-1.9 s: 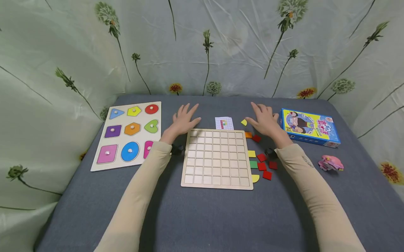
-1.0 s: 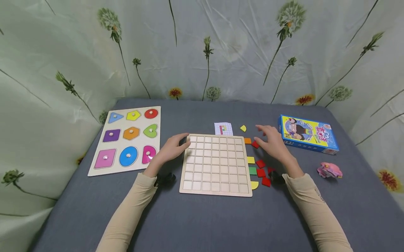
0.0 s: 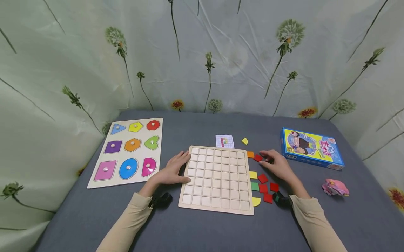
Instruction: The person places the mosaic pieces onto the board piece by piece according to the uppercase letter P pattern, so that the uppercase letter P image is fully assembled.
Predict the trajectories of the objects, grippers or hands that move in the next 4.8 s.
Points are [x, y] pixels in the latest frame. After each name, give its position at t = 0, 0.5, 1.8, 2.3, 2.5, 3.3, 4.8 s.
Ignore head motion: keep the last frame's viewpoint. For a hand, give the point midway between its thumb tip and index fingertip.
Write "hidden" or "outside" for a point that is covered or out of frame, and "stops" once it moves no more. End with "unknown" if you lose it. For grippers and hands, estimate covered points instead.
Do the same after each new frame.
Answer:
red square tile: [258, 158] [258, 158] [258, 157] [253, 157] [250, 157] [239, 157] [220, 158]
right hand: [260, 158] [258, 158] [259, 159] [253, 158] [249, 158] [238, 159] [219, 159]

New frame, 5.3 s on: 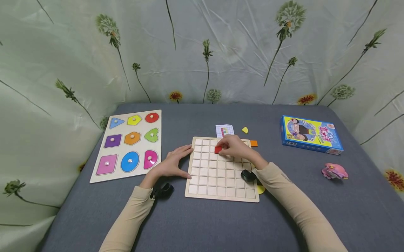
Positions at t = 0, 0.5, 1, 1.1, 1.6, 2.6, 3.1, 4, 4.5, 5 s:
right hand: [216, 151] [212, 150] [212, 149] [214, 148] [226, 149] [248, 155] [259, 159] [266, 167] stops

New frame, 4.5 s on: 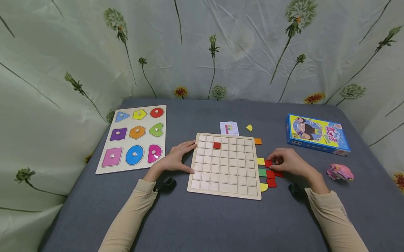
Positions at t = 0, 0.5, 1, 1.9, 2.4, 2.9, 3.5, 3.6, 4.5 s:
red square tile: [268, 163] [269, 163] [269, 160] [257, 157] [250, 156] [245, 155] [240, 151] [238, 151] [227, 152]
right hand: [268, 166] [269, 165] [268, 162] [256, 159] [250, 157] [244, 157] [238, 153] [237, 153] [226, 154]

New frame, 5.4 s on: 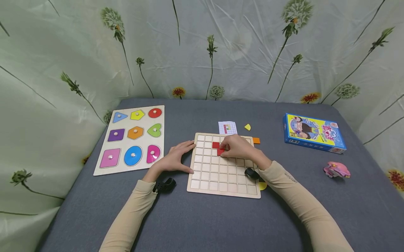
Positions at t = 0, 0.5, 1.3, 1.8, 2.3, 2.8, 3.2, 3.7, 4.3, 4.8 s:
right hand: [219, 154] [216, 154] [214, 153] [222, 152] [235, 157] [244, 160] [253, 162] [262, 164] [269, 167] [275, 172]

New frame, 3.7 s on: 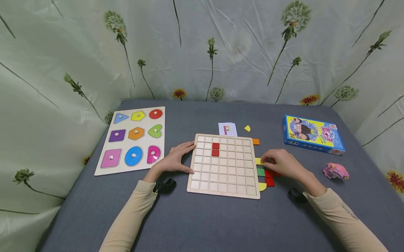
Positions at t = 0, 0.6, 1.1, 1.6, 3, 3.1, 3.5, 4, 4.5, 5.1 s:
red square tile: hidden hidden [276, 171] [276, 171] [267, 166] [266, 166] [259, 165] [251, 165] [243, 163] [234, 162]
right hand: [261, 164] [269, 168] [274, 172] [275, 172] [265, 167] [263, 167] [257, 166] [248, 167] [240, 165] [231, 164]

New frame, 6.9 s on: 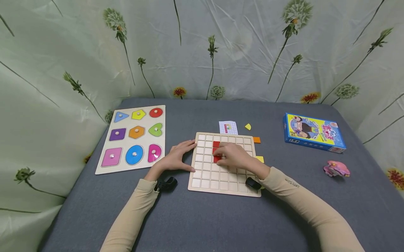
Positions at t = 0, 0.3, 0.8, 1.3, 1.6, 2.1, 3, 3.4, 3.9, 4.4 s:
right hand: [213, 161] [212, 160] [213, 160] [222, 160] [229, 161] [240, 162] [257, 165] [264, 167] [267, 171] [268, 171]

